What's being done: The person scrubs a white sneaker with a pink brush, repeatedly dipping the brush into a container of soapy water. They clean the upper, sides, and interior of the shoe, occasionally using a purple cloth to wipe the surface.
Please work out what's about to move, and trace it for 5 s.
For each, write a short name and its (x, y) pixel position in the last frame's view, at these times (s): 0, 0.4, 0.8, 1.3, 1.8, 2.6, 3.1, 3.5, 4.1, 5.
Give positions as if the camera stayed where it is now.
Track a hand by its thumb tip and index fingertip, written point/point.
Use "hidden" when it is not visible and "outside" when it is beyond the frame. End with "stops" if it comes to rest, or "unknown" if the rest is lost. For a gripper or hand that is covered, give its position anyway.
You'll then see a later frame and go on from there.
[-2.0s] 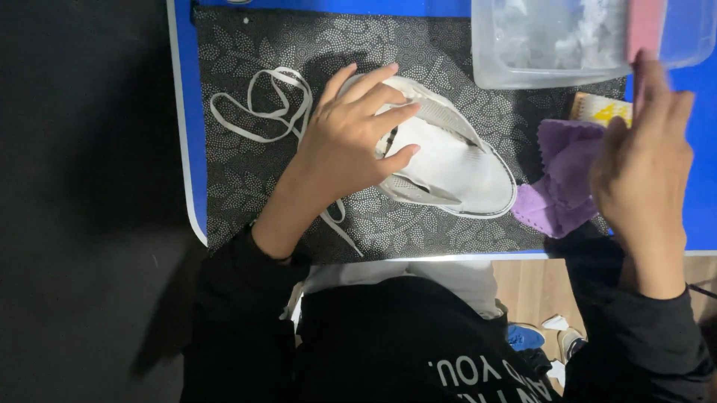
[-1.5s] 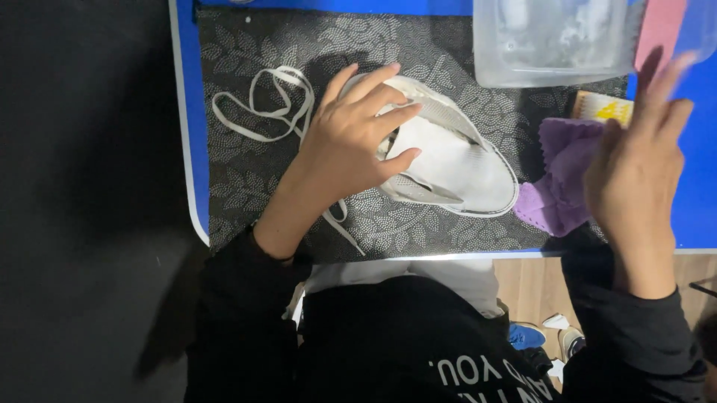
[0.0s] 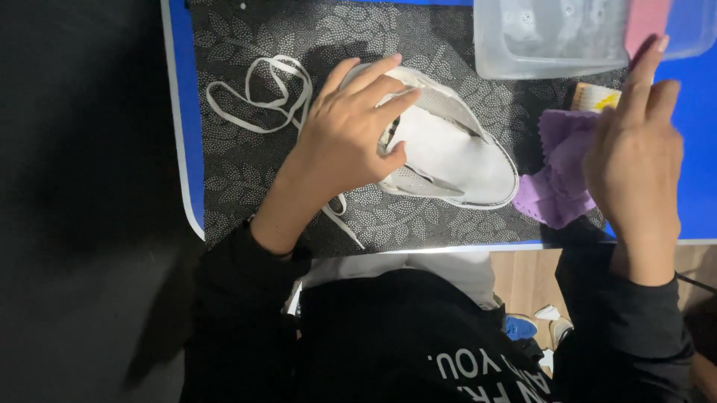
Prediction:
pink brush: (648, 22) (477, 157) (453, 144) (434, 125) (425, 136) (437, 125) (438, 167) (433, 175) (409, 148) (418, 164)
left hand: (402, 137)/(413, 98) (382, 128)/(413, 107) (379, 142)/(392, 147) (372, 153)/(397, 117) (370, 146)/(424, 86) (372, 145)/(414, 94) (375, 142)/(415, 95) (373, 145)/(414, 101) (374, 141)/(413, 101) (368, 144)/(413, 93)
right hand: (620, 106)/(658, 41) (539, 188)/(521, 164) (480, 165)/(473, 144) (457, 164)/(454, 146) (440, 169)/(424, 132) (473, 158)/(463, 149) (479, 186)/(464, 174) (474, 196)/(460, 188) (433, 182)/(422, 144) (462, 188)/(448, 176)

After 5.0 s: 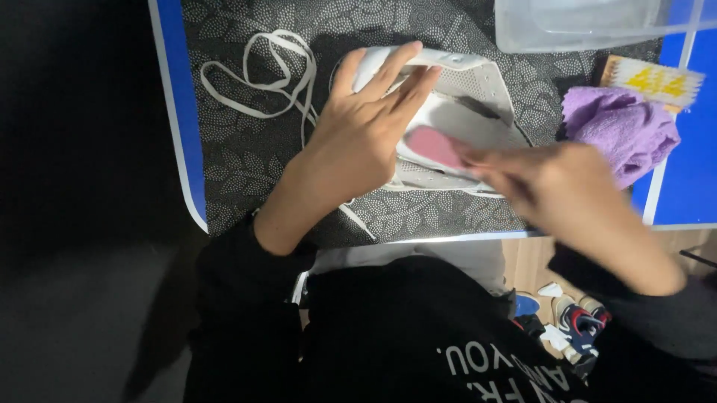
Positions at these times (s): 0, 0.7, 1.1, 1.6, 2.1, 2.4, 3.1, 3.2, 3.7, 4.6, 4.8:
pink brush: (434, 147) (421, 134) (442, 108) (458, 114) (489, 126) (447, 124) (470, 152) (453, 144) (465, 139) (500, 130) (532, 139)
left hand: (379, 125)/(431, 68) (384, 120)/(433, 73) (390, 125)/(433, 72) (404, 133)/(408, 107) (404, 133)/(409, 103) (407, 132)/(410, 106) (405, 131)/(408, 109) stops
right hand: (481, 173)/(466, 160) (449, 163)/(440, 133) (466, 143)/(455, 105) (482, 152)/(470, 113) (504, 159)/(503, 130) (481, 156)/(471, 127) (504, 176)/(488, 150) (495, 175)/(476, 140) (517, 149)/(504, 144) (534, 164)/(517, 153) (554, 184)/(548, 179)

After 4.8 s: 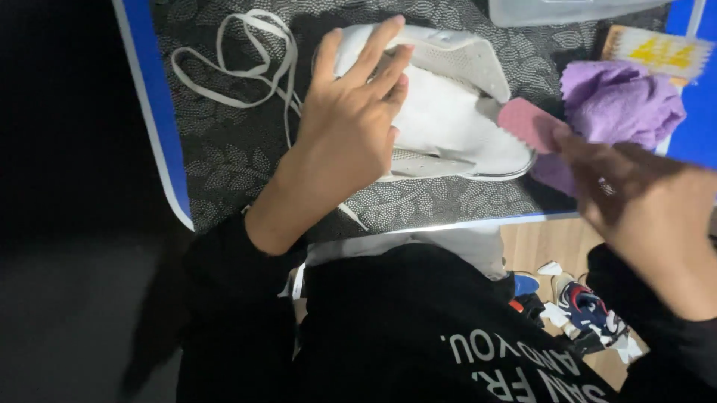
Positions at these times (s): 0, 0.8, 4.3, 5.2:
pink brush: (529, 123) (449, 141) hidden outside
left hand: (391, 117)/(398, 91) (390, 122)/(397, 93) (405, 129)/(394, 79) (402, 125)/(395, 79)
right hand: (553, 170)/(546, 164) (504, 172)/(476, 147) outside outside

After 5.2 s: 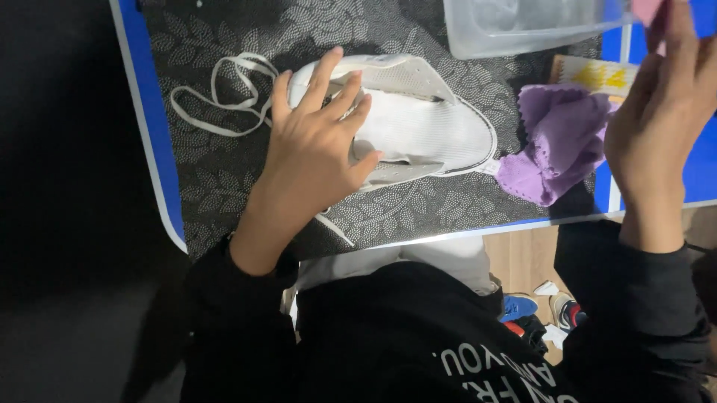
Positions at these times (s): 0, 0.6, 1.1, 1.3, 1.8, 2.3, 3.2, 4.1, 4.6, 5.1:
pink brush: (648, 11) (477, 129) (474, 162) (460, 167) (455, 163) (488, 119) (473, 136) (441, 152) (481, 146) (496, 126)
left hand: (374, 145)/(365, 105) (378, 156)/(366, 120) (378, 159)/(366, 118) (384, 144)/(366, 119) (375, 145)/(365, 119) (375, 148)/(365, 118) (378, 146)/(367, 115) (378, 147)/(366, 116) (379, 150)/(367, 117) (382, 146)/(369, 112)
right hand: (673, 60)/outside (520, 147)/(512, 124) (525, 182)/(511, 170) (518, 182)/(509, 199) (506, 186)/(499, 197) (517, 144)/(513, 129) (505, 186)/(500, 197) (470, 184)/(460, 167) (513, 178)/(508, 190) (510, 168)/(505, 163)

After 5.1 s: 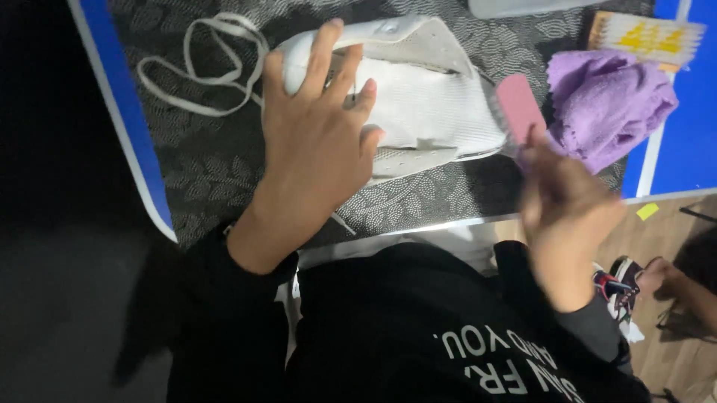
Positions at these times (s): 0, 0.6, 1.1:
pink brush: (519, 106) (507, 127) (517, 104)
right hand: (532, 157)/(526, 150) (520, 173)/(522, 175) (529, 147)/(533, 127)

